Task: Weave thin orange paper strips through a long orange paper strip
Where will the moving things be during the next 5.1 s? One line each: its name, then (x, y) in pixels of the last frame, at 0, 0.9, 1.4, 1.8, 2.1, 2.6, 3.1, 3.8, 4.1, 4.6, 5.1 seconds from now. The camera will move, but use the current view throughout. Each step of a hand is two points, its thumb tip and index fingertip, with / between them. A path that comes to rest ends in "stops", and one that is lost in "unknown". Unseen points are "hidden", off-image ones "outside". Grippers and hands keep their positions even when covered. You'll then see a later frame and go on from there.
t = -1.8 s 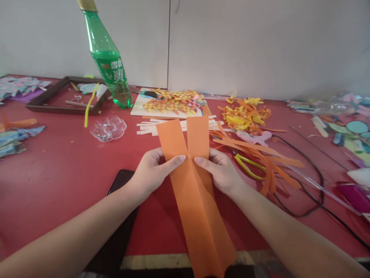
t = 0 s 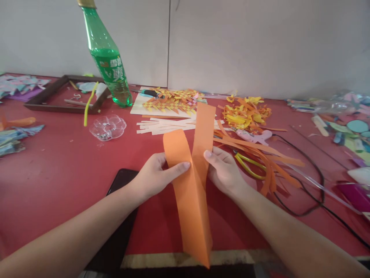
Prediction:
long orange paper strip: (185, 181) (182, 174) (181, 171) (178, 161) (176, 154) (178, 152) (175, 143) (174, 142) (170, 138) (166, 138) (163, 137)
long orange paper strip: (201, 170) (201, 167) (203, 164) (201, 156) (201, 153) (206, 145) (201, 145) (205, 143) (199, 139) (203, 138) (206, 136)
left hand: (194, 164)/(194, 165) (193, 164)/(194, 162) (188, 157)/(189, 155) (194, 165)/(194, 162) (191, 165)/(192, 156) (196, 171)/(196, 169) (190, 162)/(191, 156) (196, 168)/(196, 166) (191, 165)/(191, 159) (188, 160)/(189, 158) (195, 166)/(187, 169)
right hand: (202, 151)/(197, 151) (202, 154)/(198, 150) (198, 157)/(196, 152) (200, 157)/(196, 154) (195, 163)/(193, 159) (200, 154)/(198, 150) (196, 162)/(194, 157) (199, 155)/(197, 151) (198, 158)/(193, 155) (199, 156)/(199, 158) (202, 152)/(201, 157)

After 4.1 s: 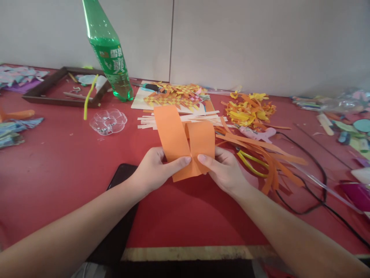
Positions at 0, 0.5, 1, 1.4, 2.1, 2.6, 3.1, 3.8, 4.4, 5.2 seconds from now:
long orange paper strip: (172, 133) (168, 133) (165, 132) (168, 132) (157, 129) (179, 143) (222, 148) (215, 150) (236, 155) (256, 135)
long orange paper strip: (202, 135) (206, 133) (209, 132) (211, 132) (194, 186) stops
left hand: (193, 161)/(193, 155) (191, 156)/(191, 154) (197, 162)/(189, 166) (197, 164)/(190, 166) (185, 147)/(183, 151) (198, 179)/(192, 183) (201, 182)/(194, 183) (183, 157)/(183, 158) (195, 164)/(189, 147) (185, 152)/(181, 149)
right hand: (200, 155)/(195, 151) (201, 152)/(201, 154) (205, 148)/(204, 153) (206, 148)/(205, 152) (262, 155)/(231, 180) (205, 154)/(194, 160) (232, 147)/(227, 144) (210, 154)/(222, 141) (196, 162)/(189, 161) (191, 176)/(194, 176)

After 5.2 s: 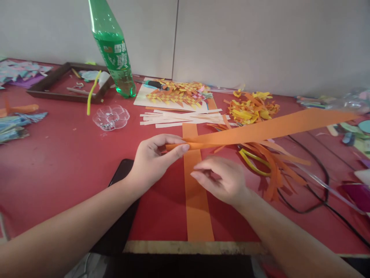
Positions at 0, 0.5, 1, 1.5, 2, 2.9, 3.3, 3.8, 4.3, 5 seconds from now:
long orange paper strip: (260, 131) (274, 143) (269, 144) (268, 143) (273, 140) (269, 142) (268, 142) (266, 133) (246, 121) (244, 109)
left hand: (187, 148)/(184, 145) (197, 162)/(190, 143) (198, 160)/(195, 157) (198, 157)/(195, 157) (198, 155)/(194, 158) (193, 165)/(189, 170) (192, 154)/(189, 157) (198, 161)/(192, 157) (196, 159)/(190, 157) (198, 164)/(194, 165)
right hand: (193, 172)/(196, 172) (199, 156)/(202, 162) (201, 154)/(201, 157) (202, 152)/(203, 159) (201, 151)/(204, 160) (194, 157)/(197, 166) (206, 145)/(209, 155) (195, 155)/(196, 161) (195, 157)/(195, 160) (197, 156)/(199, 161)

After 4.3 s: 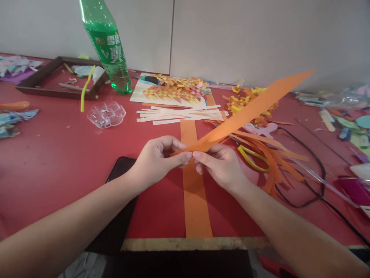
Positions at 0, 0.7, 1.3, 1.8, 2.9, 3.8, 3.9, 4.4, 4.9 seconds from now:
long orange paper strip: (246, 116) (244, 103) (236, 111) (223, 126) (211, 137) (204, 143) (199, 153) (193, 165) (188, 184)
left hand: (194, 156)/(188, 154) (196, 161)/(192, 162) (196, 161)/(188, 169) (196, 163)/(189, 169) (196, 163)/(189, 165) (197, 164)/(183, 152) (197, 164)/(185, 152) (196, 170)/(201, 165) (194, 178)/(206, 162)
right hand: (193, 154)/(193, 157) (195, 153)/(197, 157) (200, 146)/(203, 152) (205, 140)/(212, 150) (202, 145)/(207, 154) (200, 152)/(206, 160) (200, 151)/(207, 160) (204, 146)/(209, 153) (207, 143)/(214, 151)

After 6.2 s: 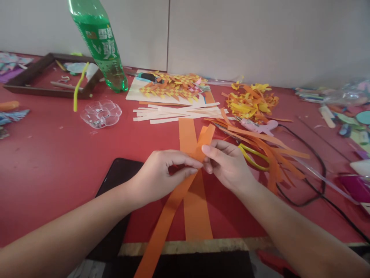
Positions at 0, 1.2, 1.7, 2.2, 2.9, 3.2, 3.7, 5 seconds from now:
long orange paper strip: (175, 199) (193, 206) (211, 193) (212, 208) (226, 216) (227, 219) (216, 211) (197, 177)
left hand: (194, 169)/(202, 168) (198, 169)/(189, 134) (185, 145)/(179, 124) (190, 154)/(184, 135) (195, 168)/(191, 170) (195, 168)/(190, 172) (192, 151)/(185, 157) (193, 153)/(194, 150)
right hand: (201, 147)/(207, 156) (207, 138)/(203, 149) (197, 166)/(211, 169) (195, 158)/(198, 157) (193, 161)/(196, 164) (195, 163)/(199, 166) (196, 163)/(202, 165) (196, 163)/(202, 165)

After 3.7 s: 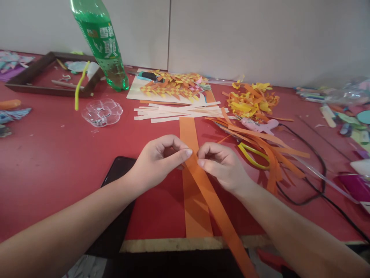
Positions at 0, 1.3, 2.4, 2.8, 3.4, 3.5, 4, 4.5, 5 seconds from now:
long orange paper strip: (217, 208) (198, 175) (172, 139) (160, 134) (194, 196) (203, 188) (227, 200) (214, 214) (216, 216)
left hand: (193, 149)/(186, 155) (194, 151)/(195, 149) (187, 141)/(188, 142) (165, 124)/(162, 128) (211, 182)/(202, 179) (214, 193)/(201, 187) (189, 143)/(182, 144) (199, 164)/(189, 159) (200, 168)/(190, 164)
right hand: (197, 161)/(203, 163) (197, 161)/(202, 164) (197, 161)/(201, 163) (198, 160)/(202, 161) (202, 142)/(202, 157) (199, 147)/(203, 158) (197, 159)/(203, 166) (196, 153)/(196, 153) (196, 157)/(198, 161)

